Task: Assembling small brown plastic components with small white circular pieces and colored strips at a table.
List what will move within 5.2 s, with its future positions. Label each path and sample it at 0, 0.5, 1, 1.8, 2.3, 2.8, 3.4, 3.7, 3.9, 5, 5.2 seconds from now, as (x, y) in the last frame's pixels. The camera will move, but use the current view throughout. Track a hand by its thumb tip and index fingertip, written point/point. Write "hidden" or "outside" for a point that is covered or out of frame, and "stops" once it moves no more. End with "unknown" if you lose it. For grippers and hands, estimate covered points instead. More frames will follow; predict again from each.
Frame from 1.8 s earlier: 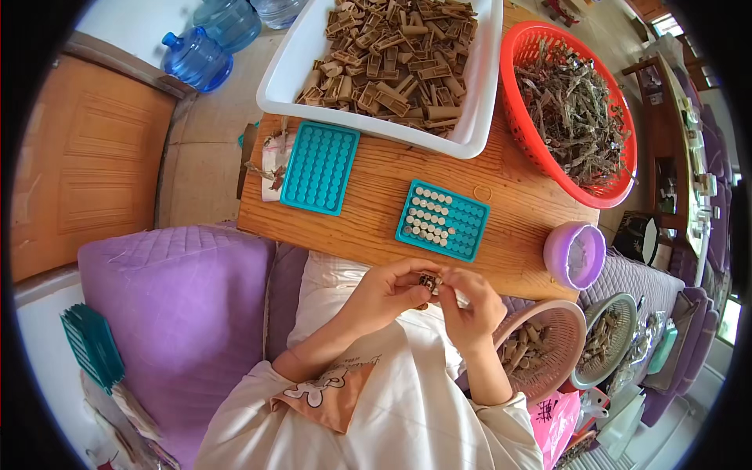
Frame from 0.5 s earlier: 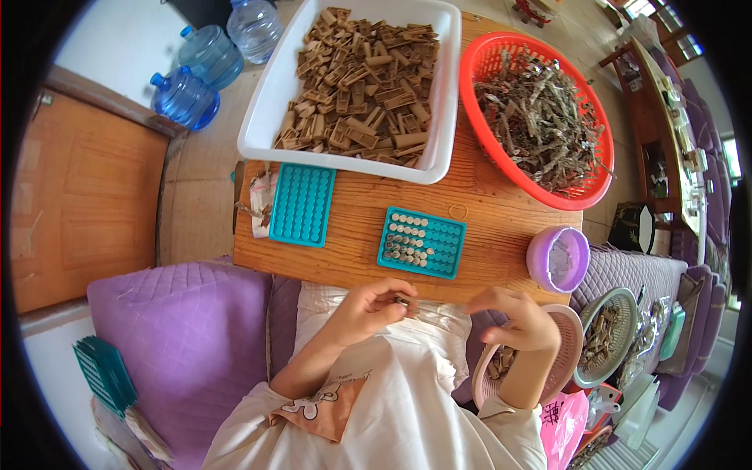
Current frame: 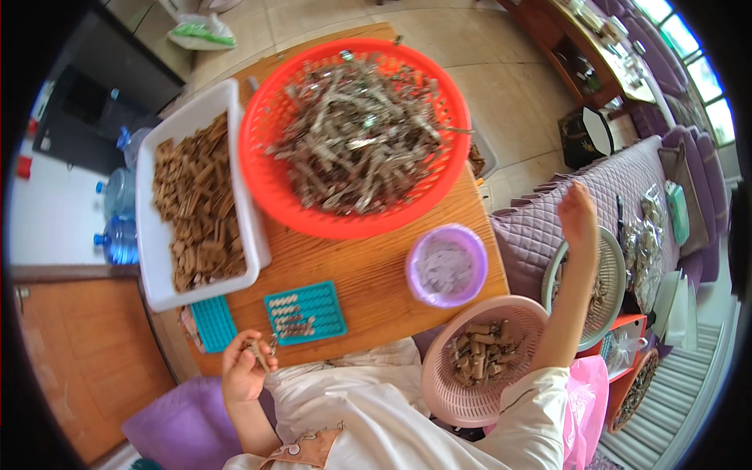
brown plastic casing half with light string: (257, 351) (207, 350) (211, 334) (229, 334) (237, 336) (243, 340) (248, 358) (239, 379) (235, 382) (258, 387) (262, 383)
gray bin with orange handles: (479, 156) (454, 133) (453, 143) (475, 161) (475, 161) (475, 161) (475, 161) (475, 161) hidden hidden hidden
handful of brown plastic casing halves: hidden hidden hidden hidden hidden (473, 188) (513, 178) (548, 167) (521, 194) (270, 310) (270, 310)
left hand: (245, 353)/(254, 334) (210, 332)/(217, 315) (221, 308)/(226, 295) (225, 315)/(229, 303) (231, 321)/(232, 309) (234, 340)/(236, 326) (239, 365)/(245, 344) (229, 386)/(235, 363) (226, 389)/(232, 367) (250, 389)/(258, 373) (254, 382)/(261, 366)
right hand: (577, 188)/(576, 181) (479, 197)/(476, 186) (452, 216)/(456, 210) (449, 213)/(469, 195) (451, 213)/(465, 192) (464, 198)/(469, 189) (516, 179)/(519, 170) (553, 164)/(557, 146) (535, 179)/(536, 153) (380, 264)/(406, 228) (388, 270)/(389, 239)

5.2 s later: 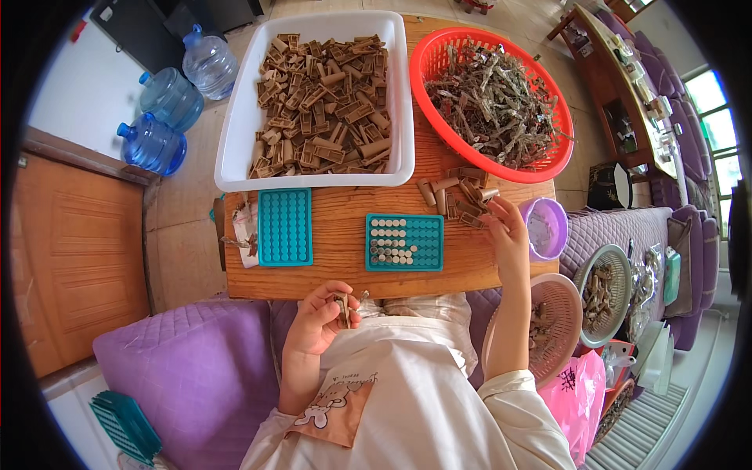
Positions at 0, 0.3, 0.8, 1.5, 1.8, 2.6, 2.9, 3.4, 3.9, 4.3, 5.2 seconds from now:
brown plastic casing half with light string: (342, 309) (357, 307) (369, 312) (379, 293) (402, 282) (409, 281) (407, 276) (389, 291) (420, 284) (408, 262) (422, 270)
brown plastic casing cover: hidden hidden hidden (478, 195) (436, 266) (419, 281) (418, 277) (396, 290) (425, 284) (411, 262) (426, 270)
left hand: (334, 305)/(345, 288) (347, 304)/(357, 287) (363, 307)/(374, 292) (377, 296)/(379, 271) (389, 284)/(396, 258) (413, 293)/(413, 263) (410, 289)/(412, 259) (400, 304)/(408, 276) (413, 287)/(429, 260) (386, 259)/(404, 247) (402, 259)/(428, 257)
right hand: (492, 221)/(497, 196) (484, 190)/(480, 170) (472, 194)/(474, 182) (476, 214)/(476, 194) (438, 282)/(444, 250) (415, 296)/(423, 280) (411, 293)/(423, 278) (389, 312)/(393, 287) (421, 307)/(422, 291) (540, 226)/(540, 216) (552, 231)/(549, 227)

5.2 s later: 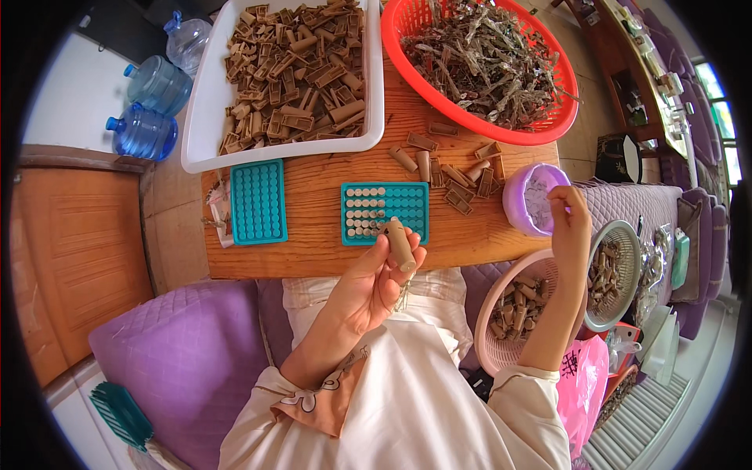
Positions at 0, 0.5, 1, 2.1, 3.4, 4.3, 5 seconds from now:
brown plastic casing half with light string: (398, 246) (411, 280) (421, 289) hidden hidden hidden hidden
brown plastic casing cover: (402, 246) (413, 283) (424, 291) hidden hidden hidden hidden
brown plastic casing half: hidden hidden hidden hidden (356, 255) (355, 256) (349, 272)
bundled wire light string: hidden hidden hidden hidden (421, 227) (384, 263) (393, 294)
left hand: (374, 233)/(405, 230) (393, 265)/(421, 251) (413, 277)/(433, 270) (448, 218)/(451, 207) (377, 263)/(379, 227) (327, 257)/(347, 233) (339, 278)/(348, 240)
right hand: (553, 201)/(550, 197) (432, 254)/(431, 250) (433, 277)/(435, 276) (558, 282)/(559, 266) (434, 227)/(421, 195) (382, 277)/(387, 263) (377, 288)/(366, 276)

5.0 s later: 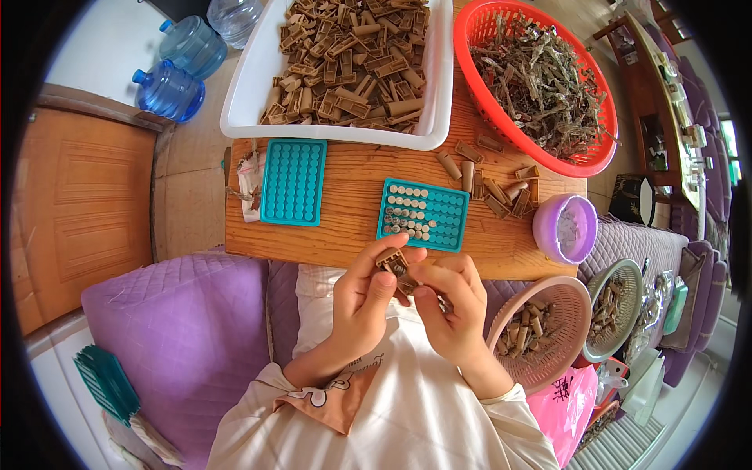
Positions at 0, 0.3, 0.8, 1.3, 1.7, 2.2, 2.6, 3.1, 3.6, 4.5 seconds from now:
brown plastic casing half: (397, 270) (392, 267) (383, 251) (388, 253) (385, 248) (379, 247) (383, 241) (403, 257) (376, 250) (383, 265)
bundled wire light string: (437, 298) (410, 276) (404, 266) (403, 272) (401, 274) (396, 276) hidden hidden hidden hidden
left hand: (389, 275)/(399, 237) (381, 267)/(387, 234) (368, 256)/(374, 221) (382, 263)/(380, 225) (384, 257)/(384, 221) (361, 251)/(368, 217) (362, 235)/(377, 207) (406, 266)/(409, 238) (371, 246)/(375, 221) (383, 258)/(393, 246)
right hand: (417, 289)/(413, 276) (422, 277)/(433, 257) (419, 269)/(424, 245) (418, 263)/(424, 241) (414, 264)/(419, 242) (408, 268)/(415, 245) (412, 260)/(416, 223) (402, 263)/(405, 225) (432, 194)/(429, 185) (440, 228)/(440, 215)

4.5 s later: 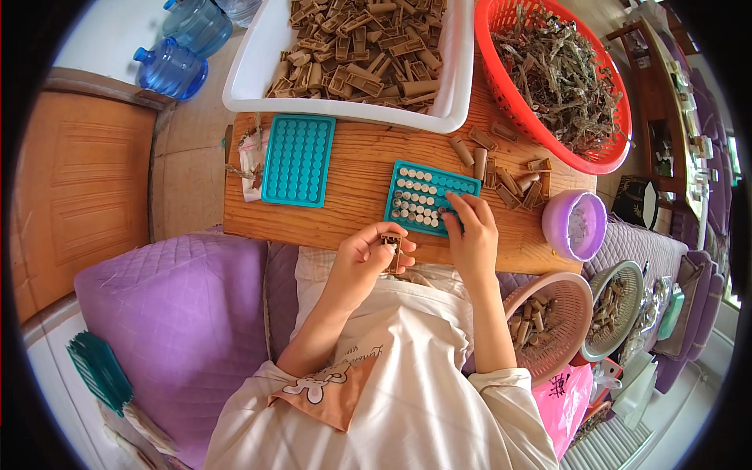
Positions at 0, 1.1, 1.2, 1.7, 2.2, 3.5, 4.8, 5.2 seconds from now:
brown plastic casing half: (390, 251) (413, 264) (409, 271) (400, 262) (416, 259) (433, 276) hidden (442, 286)
left hand: (390, 244)/(402, 232) (417, 266)/(427, 250) (411, 264)/(424, 253) (401, 257)/(416, 250) (418, 260)/(428, 242) (434, 286)/(450, 276) unknown
right hand: (449, 215)/(450, 202) (427, 265)/(428, 255) (430, 257)/(431, 243) (442, 218)/(444, 211) (429, 259)/(434, 256) (434, 280)/(435, 274) (504, 349)/(511, 354) (516, 359)/(517, 354)

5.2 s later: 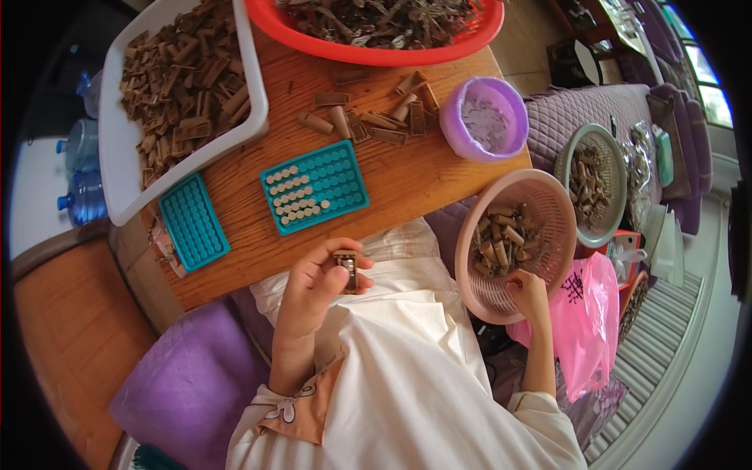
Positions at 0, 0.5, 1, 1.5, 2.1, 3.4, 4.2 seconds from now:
brown plastic casing half: (345, 271) (371, 280) (370, 273) (337, 268) (298, 240) (306, 239) (259, 244)
bundled wire light string: hidden hidden hidden hidden hidden (274, 229) (295, 236)
brown plastic casing cover: (389, 136) (389, 136) (389, 136) (385, 138) (412, 171) (319, 239) (265, 242)
left hand: (343, 269)/(355, 246) (375, 291)/(378, 254) (376, 283)/(378, 254) (338, 268)/(348, 250) (287, 239)/(295, 211) (312, 256)/(306, 215) (229, 244)/(267, 214)
right hand: (511, 284)/(511, 277) (389, 284)/(387, 275) (388, 272)/(390, 264) (379, 166)/(384, 144) (392, 173)/(408, 169) (327, 249)/(327, 226) (472, 134)/(468, 118)

